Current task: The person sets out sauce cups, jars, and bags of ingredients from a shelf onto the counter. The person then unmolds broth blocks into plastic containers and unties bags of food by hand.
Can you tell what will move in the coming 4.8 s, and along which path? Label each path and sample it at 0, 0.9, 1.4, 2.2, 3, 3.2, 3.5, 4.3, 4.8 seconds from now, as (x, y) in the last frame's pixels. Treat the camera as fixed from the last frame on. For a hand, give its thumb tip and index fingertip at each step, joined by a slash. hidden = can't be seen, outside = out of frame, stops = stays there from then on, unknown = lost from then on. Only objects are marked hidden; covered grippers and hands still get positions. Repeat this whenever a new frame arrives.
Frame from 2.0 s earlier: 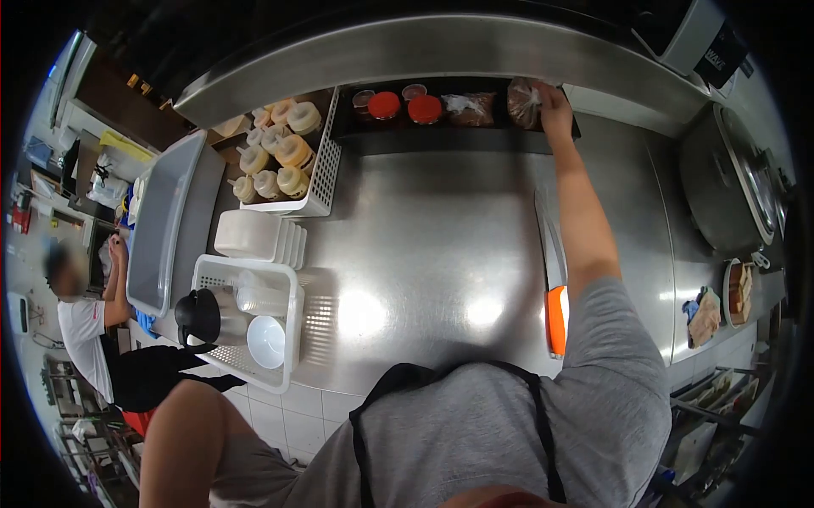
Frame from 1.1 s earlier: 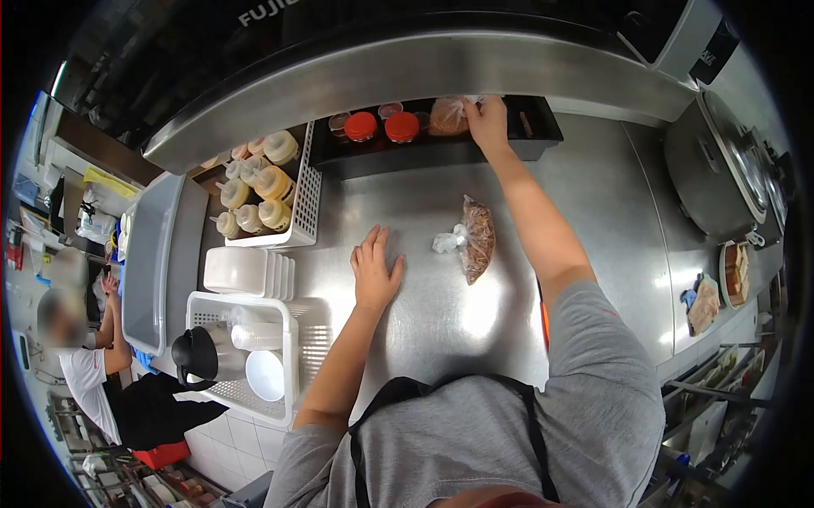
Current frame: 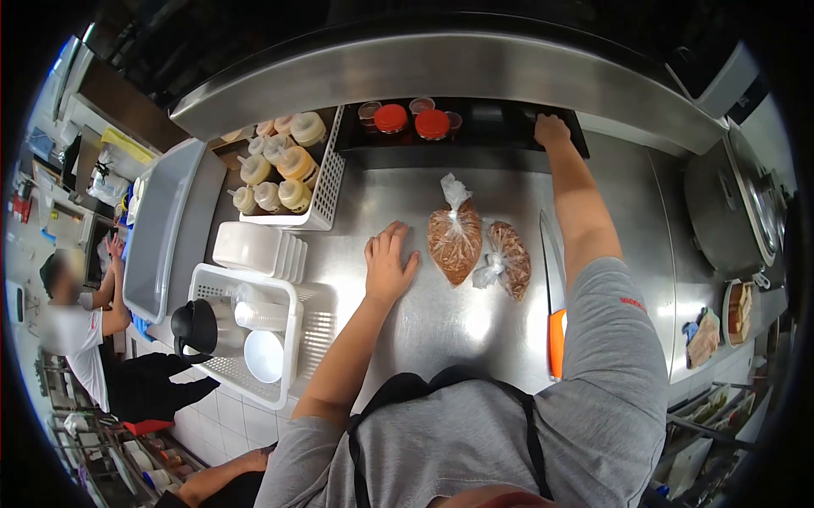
glass jar of dark paste: (432, 128) (436, 123) (552, 166) (558, 185) stops
glass jar of red sauce: (390, 123) (390, 123) (390, 123) (386, 124) (499, 163) (516, 185) (522, 181) stops
red jar lid: (432, 123) (435, 115) (559, 149) (565, 175) stops
red jar lid: (390, 117) (390, 117) (390, 117) (384, 118) (502, 147) (518, 173) (520, 172) (527, 171) (527, 171)
stack of red sauce cups: (422, 105) (422, 105) (422, 105) (422, 105) (422, 105) (422, 105) (422, 105) (415, 127) (376, 202)
right hand: (538, 128)/(540, 123) (425, 132)/(434, 102) (546, 166)/(563, 132) (381, 129)/(384, 98) (490, 166)/(500, 132) (511, 194)/(517, 160) (479, 156)/(486, 122) (417, 147)/(411, 119) (382, 226)/(359, 196)

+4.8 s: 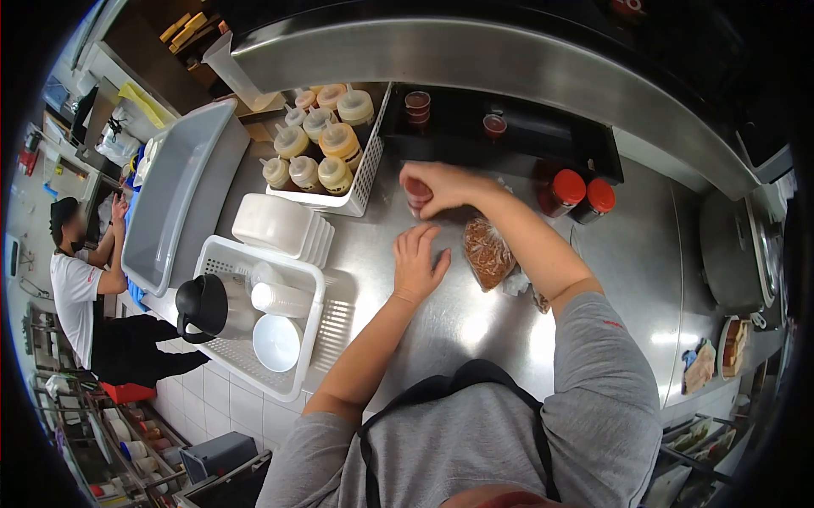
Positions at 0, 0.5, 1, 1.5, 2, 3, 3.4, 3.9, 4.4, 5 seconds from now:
stack of red sauce cups: (418, 194) (419, 212) stops
stack of red sauce cups: (417, 108) (417, 108) (417, 108) (427, 105) (451, 109) (435, 288) stops
single red sauce cup: (495, 124) (488, 125) (409, 92) (425, 94) (451, 94) (432, 291) stops
beige cloth: (700, 367) (700, 367) (700, 367) (700, 367) (700, 367) (700, 367) (700, 364) (627, 197) (540, 139) (458, 138)
left hand: (446, 256)/(441, 231) (434, 238)/(398, 208) (432, 239)/(398, 207) (432, 238)/(398, 206) (432, 239)/(395, 207) (434, 232)/(394, 201) (412, 249)/(365, 222) (395, 335)/(363, 306) stops
right hand: (425, 220)/(404, 186) (488, 139)/(489, 111) (402, 105)/(412, 84) (409, 115)/(444, 96) (438, 120)/(451, 100) (661, 289)/(675, 279) (698, 372)/(701, 369) (678, 211)/(675, 199) (543, 147)/(540, 136) (472, 148)/(471, 146)

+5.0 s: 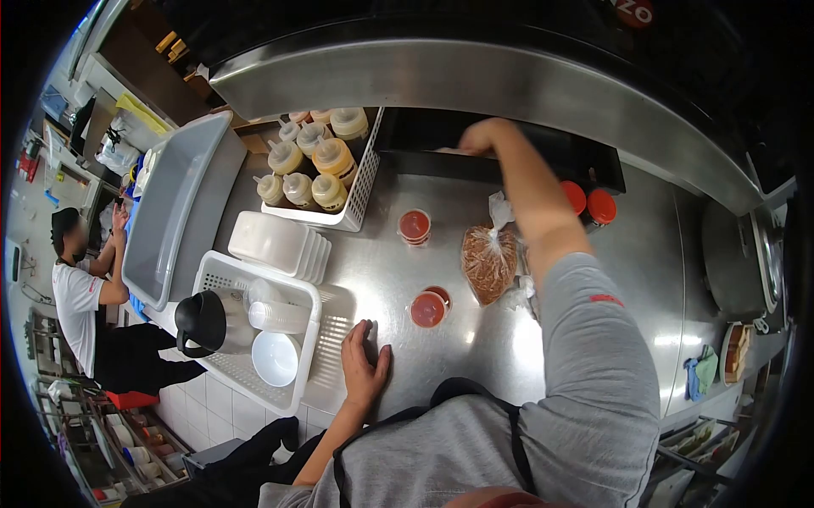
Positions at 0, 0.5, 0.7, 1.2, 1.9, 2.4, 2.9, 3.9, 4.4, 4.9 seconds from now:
beige cloth: (455, 150) (530, 152) (449, 141) (444, 145) (494, 155) (564, 162) stops
right hand: (469, 160)/(468, 158) (528, 156)/(526, 146) (446, 144)/(452, 134) (551, 157)/(551, 145) (494, 164)/(485, 162) (579, 159)/(578, 154) (577, 152)/(582, 142) (652, 145)/(653, 144) (650, 146)/(650, 140) (636, 131)/(639, 125)

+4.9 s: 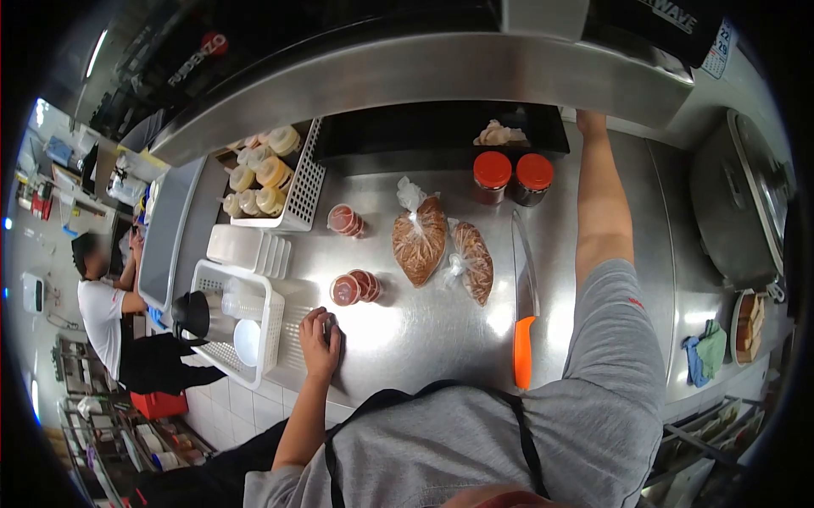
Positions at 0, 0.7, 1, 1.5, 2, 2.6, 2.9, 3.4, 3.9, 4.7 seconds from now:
glass jar of red sauce: (491, 179) (491, 179) (491, 179) (480, 212) (436, 279) (436, 279) (436, 279) (434, 277) (438, 278) (441, 280)
red jar lid: (492, 169) (492, 169) (492, 169) (480, 203) (436, 273) (436, 273) (436, 273) (431, 272) (430, 277) (427, 284)
beige cloth: (500, 133) (500, 133) (500, 133) (500, 133) (500, 133) (487, 120) (411, 246) (413, 355) stops
left hand: (334, 329)/(329, 317) (334, 330)/(328, 317) (333, 330)/(326, 317) (329, 340)/(316, 326) (378, 375)/(374, 365) (358, 359)/(352, 343) (359, 359)/(354, 345) (419, 348)/(390, 307) (452, 306)/(436, 264) (452, 307)/(438, 259)
right hand: (578, 85)/(583, 78) (588, 103)/(595, 103) (499, 154)/(501, 145) (471, 217)/(471, 190) (419, 234)/(431, 213) (491, 102)/(496, 112) (432, 228)/(427, 251) (415, 302)/(433, 257) (414, 295)/(440, 263) (417, 306)/(419, 266)

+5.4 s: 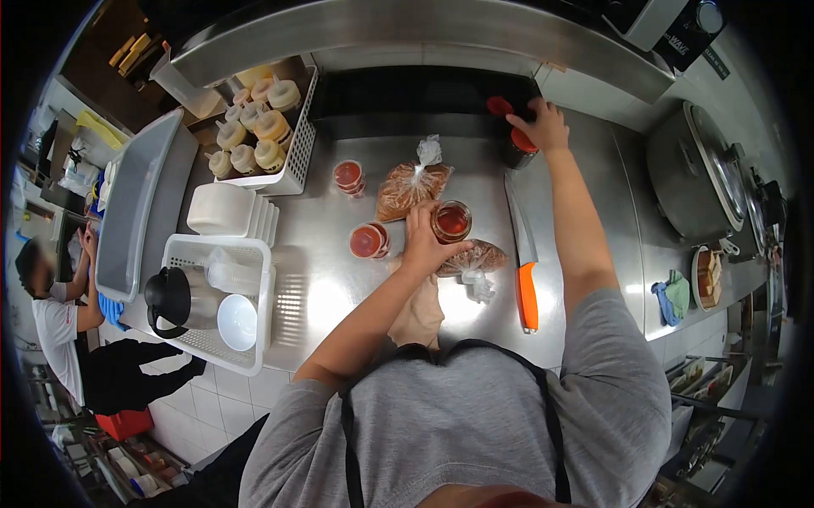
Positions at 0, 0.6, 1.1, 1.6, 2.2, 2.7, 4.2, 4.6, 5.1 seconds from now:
glass jar of dark paste: (519, 149) (473, 180) (475, 240) (468, 261) (470, 273) (473, 259) (471, 258) (462, 252) (454, 208)
glass jar of red sauce: (450, 224) (436, 205) (436, 206) (436, 206) (436, 206) (436, 206) (435, 203) (441, 197) (486, 162)
red jar lid: (524, 138) (475, 165) (481, 224) (468, 256) (471, 274) (498, 137) (501, 104) stops
left hand: (470, 246)/(439, 204) (457, 231)/(408, 198) (474, 287)/(460, 247) (481, 279)/(468, 235) (475, 286)/(475, 243) (480, 286)/(471, 238) (480, 283)/(465, 234) (476, 276)/(457, 230) (474, 228)/(442, 188)
right hand: (507, 123)/(531, 102) (465, 185)/(478, 150) (466, 240)/(490, 207) (467, 271)/(470, 238) (462, 301)/(456, 263) (494, 157)/(497, 128) (443, 221)/(417, 164) (453, 212)/(440, 157) (490, 178)/(496, 131)

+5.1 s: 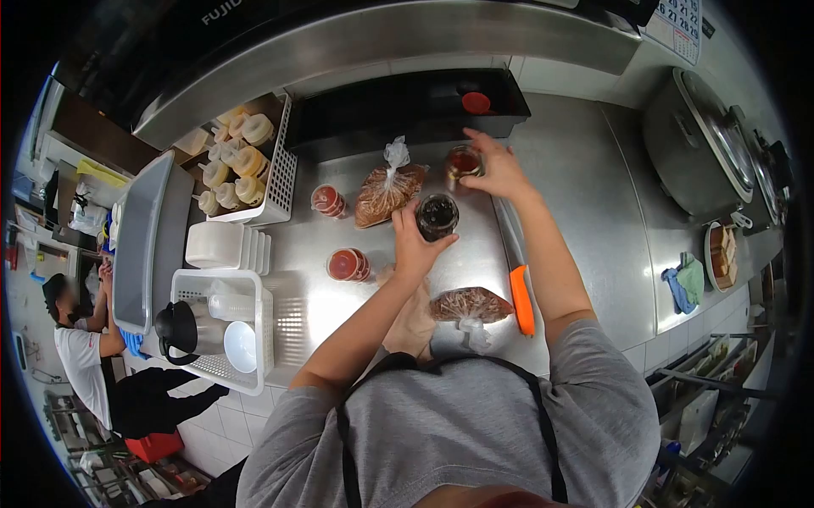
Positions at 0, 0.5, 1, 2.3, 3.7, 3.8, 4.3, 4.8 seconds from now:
glass jar of dark paste: (436, 217) (461, 147) stops
glass jar of red sauce: (463, 166) (497, 147) (496, 138) (493, 145) stops
knife with orange handle: (516, 262) (516, 262) (516, 262) (531, 261) (398, 71) (388, 73) (373, 72) (373, 72)
left hand: (454, 237)/(416, 200) (467, 168)/(441, 139) (335, 110)/(335, 116) (315, 322)/(286, 300) (319, 368)/(306, 352) stops
right hand: (465, 184)/(467, 133) (494, 153)/(515, 124) (485, 142)/(515, 115) (531, 302)/(546, 284) (405, 61)/(408, 49) (389, 67)/(393, 54) (466, 121)/(466, 118) (469, 131)/(471, 128)

